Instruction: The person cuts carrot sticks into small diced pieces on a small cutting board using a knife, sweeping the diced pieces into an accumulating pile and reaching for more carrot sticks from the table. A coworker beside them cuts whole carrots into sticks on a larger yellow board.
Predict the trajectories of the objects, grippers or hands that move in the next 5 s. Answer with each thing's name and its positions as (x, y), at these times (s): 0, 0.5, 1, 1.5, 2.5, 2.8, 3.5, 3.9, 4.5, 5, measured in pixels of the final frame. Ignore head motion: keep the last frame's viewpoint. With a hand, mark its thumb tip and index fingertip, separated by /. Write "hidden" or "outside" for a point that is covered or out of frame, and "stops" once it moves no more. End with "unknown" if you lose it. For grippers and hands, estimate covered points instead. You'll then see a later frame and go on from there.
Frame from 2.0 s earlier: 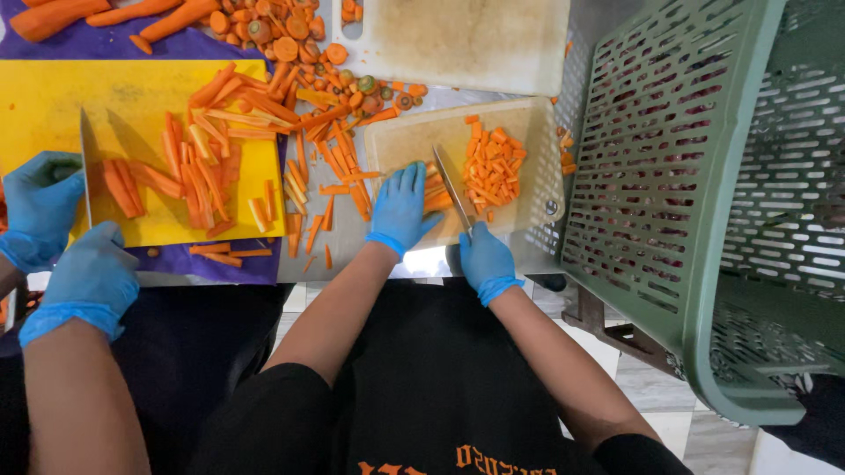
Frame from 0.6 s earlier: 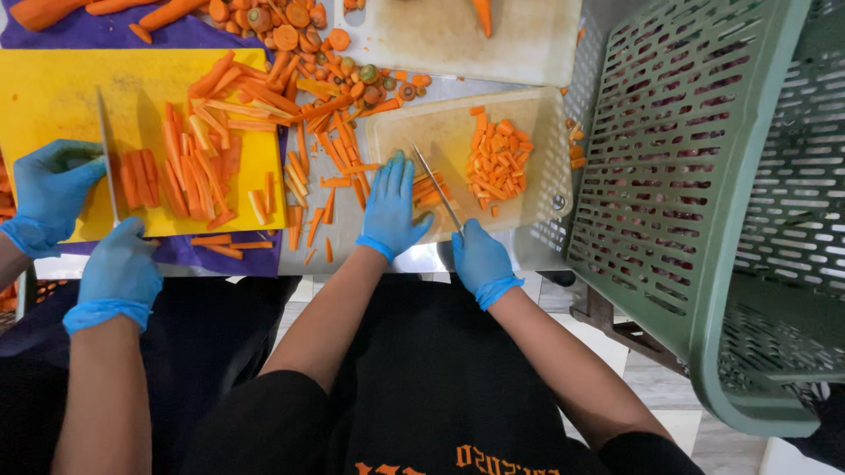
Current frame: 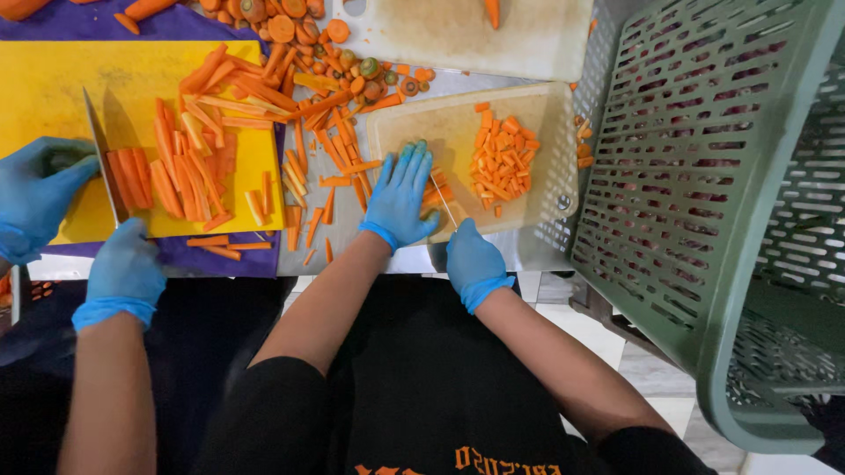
kitchen knife with red handle: (448, 211) (446, 194) (451, 193) (444, 193) (442, 194) (516, 203) (463, 221) (499, 197) stops
bunch of carrot sticks: (430, 193) (432, 191) (429, 185) (431, 187) (433, 187) (470, 188) hidden hidden hidden hidden
left hand: (435, 213)/(426, 152) (437, 213)/(421, 148) (413, 204)/(404, 186) (413, 206)/(399, 165) (430, 215)/(419, 155) (479, 221)/(457, 151) (397, 162)/(386, 141) (371, 235)/(337, 211) (372, 209)/(330, 193) (389, 169)/(343, 139)
right hand: (456, 237)/(465, 237) (450, 233)/(465, 228) (461, 228)/(473, 226) (453, 230)/(467, 228) (445, 226)/(453, 225) (510, 237)/(506, 243) (485, 245)/(491, 233) (506, 226)/(519, 223) stops

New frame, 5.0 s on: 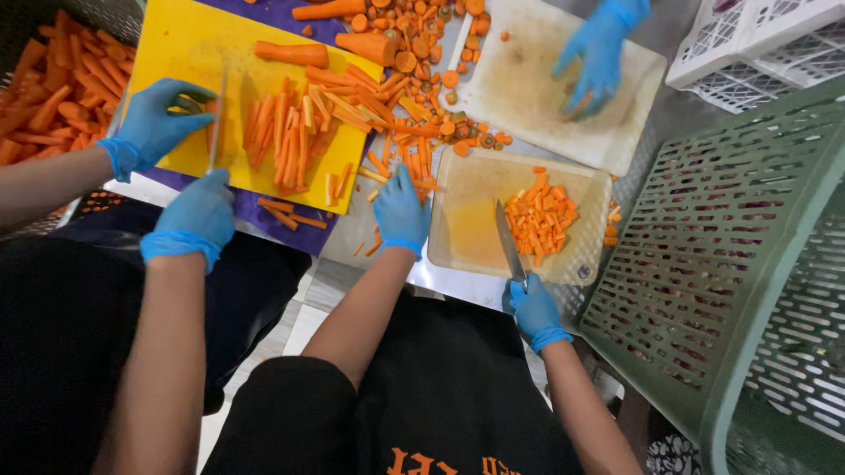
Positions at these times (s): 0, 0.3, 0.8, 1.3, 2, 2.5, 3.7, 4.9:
kitchen knife with red handle: (512, 255) (511, 254) (508, 255) (504, 258) (491, 229) (492, 227) (498, 257) (512, 272)
handful of carrot sticks: (415, 177) (415, 188) (445, 203) (461, 228) (468, 228) (466, 228) (472, 221) (469, 235)
left hand: (428, 200)/(398, 163) (418, 190)/(413, 177) (455, 210)/(456, 201) (458, 242)/(460, 203) (472, 255)/(452, 221) (446, 255)/(448, 222) (455, 239)/(453, 228) (465, 255)/(456, 229)
right hand: (514, 285)/(520, 286) (511, 286)/(518, 284) (509, 286)/(515, 285) (505, 287)/(514, 284) (484, 250)/(482, 251) (489, 261)/(493, 243) (503, 292)/(510, 291) (519, 304)/(524, 303)

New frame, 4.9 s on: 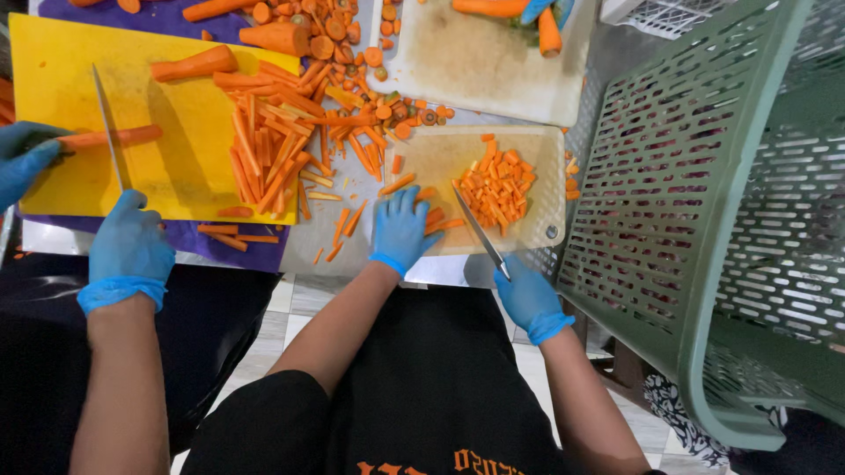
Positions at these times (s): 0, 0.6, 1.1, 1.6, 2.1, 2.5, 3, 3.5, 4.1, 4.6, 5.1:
kitchen knife with red handle: (487, 241) (466, 233) (461, 224) (460, 224) (453, 236) (450, 218) (439, 230) (444, 217) (459, 227) (463, 230) (453, 230)
pale carrot stick: hidden hidden hidden hidden hidden hidden hidden (328, 193) (333, 194) (427, 200) (424, 203)
left hand: (438, 234)/(423, 210) (424, 227)/(415, 200) (426, 216)/(422, 208) (428, 218)/(423, 205) (428, 221)/(426, 209) (426, 228)/(414, 210) (420, 225)/(418, 213) (413, 230)/(402, 219) (381, 202)/(368, 177) (430, 215)/(428, 209) (427, 222)/(422, 218)
right hand: (499, 272)/(505, 269) (476, 266)/(482, 266) (472, 256)/(478, 254) (471, 257)/(479, 254) (464, 266)/(475, 263) (460, 253)/(471, 254) (454, 268)/(466, 266) (459, 250)/(468, 253) (469, 259)/(482, 255) stops

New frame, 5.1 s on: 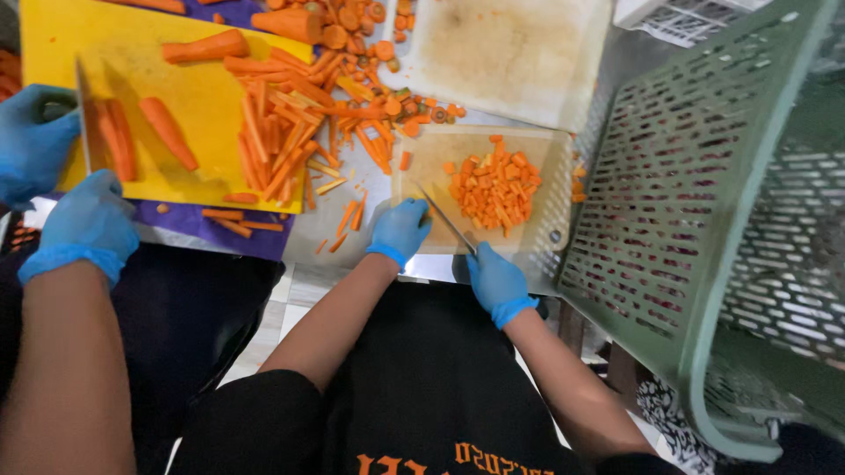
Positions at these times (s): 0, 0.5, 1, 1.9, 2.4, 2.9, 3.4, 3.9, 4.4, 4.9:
kitchen knife with red handle: (454, 228) (448, 225) (473, 219) (464, 227) (452, 236) (442, 233) (450, 221) (468, 215) (472, 208) (456, 217)
few thin carrot sticks: (353, 216) (353, 222) (360, 200) (428, 206) (427, 209) (422, 214) (420, 218) hidden hidden hidden
large bunch of carrot sticks: hidden hidden hidden (272, 142) (272, 142) (272, 142) (272, 142) (270, 120) (268, 113) (367, 184)
left hand: (428, 219)/(424, 214) (392, 223)/(385, 207) (360, 210)/(357, 201) (424, 206)/(420, 189) (420, 211)/(417, 207) (414, 228)/(410, 219) (418, 226)/(413, 216) (294, 114)/(242, 126) (270, 103)/(250, 95) (387, 194)/(372, 174)
right hand: (470, 258)/(481, 258) (463, 258)/(473, 252) (480, 249)/(491, 251) (471, 262)/(479, 263) (465, 269)/(476, 267) (457, 266)/(469, 263) (464, 251)/(475, 252) (478, 246)/(482, 250) (475, 232)/(485, 230) (466, 253)/(473, 252)

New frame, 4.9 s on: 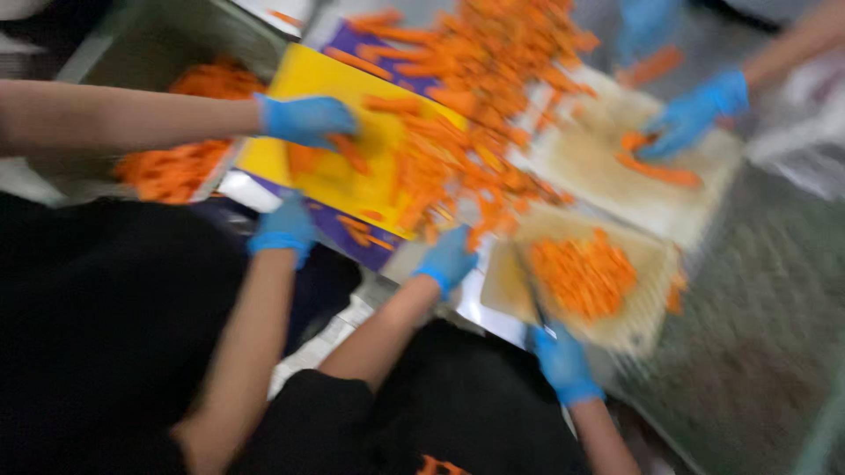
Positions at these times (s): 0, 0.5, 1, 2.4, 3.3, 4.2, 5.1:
large bunch of carrot sticks: (465, 237) (510, 272) (521, 272) (520, 286) (498, 279) (510, 288) (508, 281)
left hand: (478, 252)/(469, 232) (492, 269)/(494, 265) (510, 276)/(511, 268) (505, 304)/(516, 261) (460, 280)/(458, 258) (508, 315)/(508, 255) (495, 301)/(493, 283)
right hand: (535, 331)/(541, 334) (540, 330)/(550, 334) (543, 316)/(559, 318) (535, 318)/(546, 324) (530, 322)/(541, 326) (519, 318)/(533, 324) (528, 325)/(540, 329)

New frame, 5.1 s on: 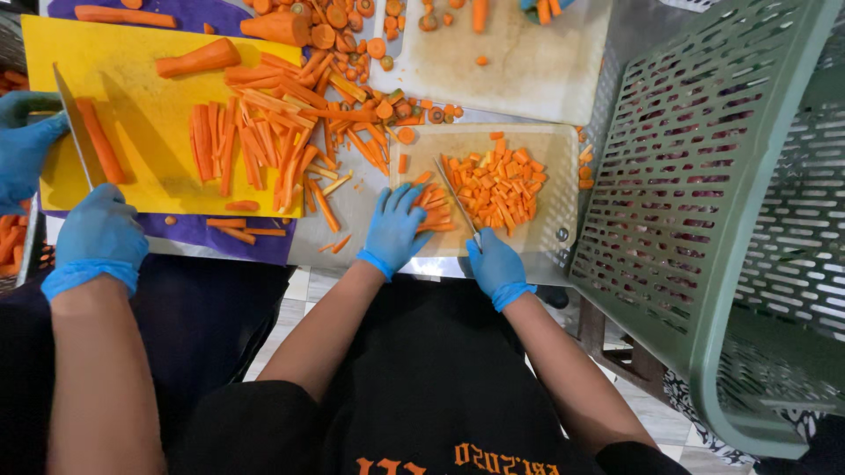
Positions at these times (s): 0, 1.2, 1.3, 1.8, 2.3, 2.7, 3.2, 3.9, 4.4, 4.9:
kitchen knife with red handle: (462, 207) (461, 193) (460, 198) (460, 202) (459, 204) (459, 206) (453, 204) (447, 213) (442, 212) (437, 204)
left hand: (429, 234)/(421, 218) (443, 224)/(431, 187) (435, 218)/(428, 192) (434, 219)/(428, 212) (445, 230)/(428, 179) (445, 227)/(427, 176) (445, 228)/(425, 176) (441, 230)/(418, 181) (442, 234)/(420, 185) (436, 227)/(416, 176)
right hand: (469, 244)/(481, 243) (465, 230)/(476, 233) (465, 233)/(477, 235) (465, 235)/(476, 236) (465, 239)/(475, 241) (465, 242)/(475, 243) (459, 241)/(469, 239) (456, 252)/(466, 252) (455, 252)/(466, 250) (453, 234)/(459, 234)

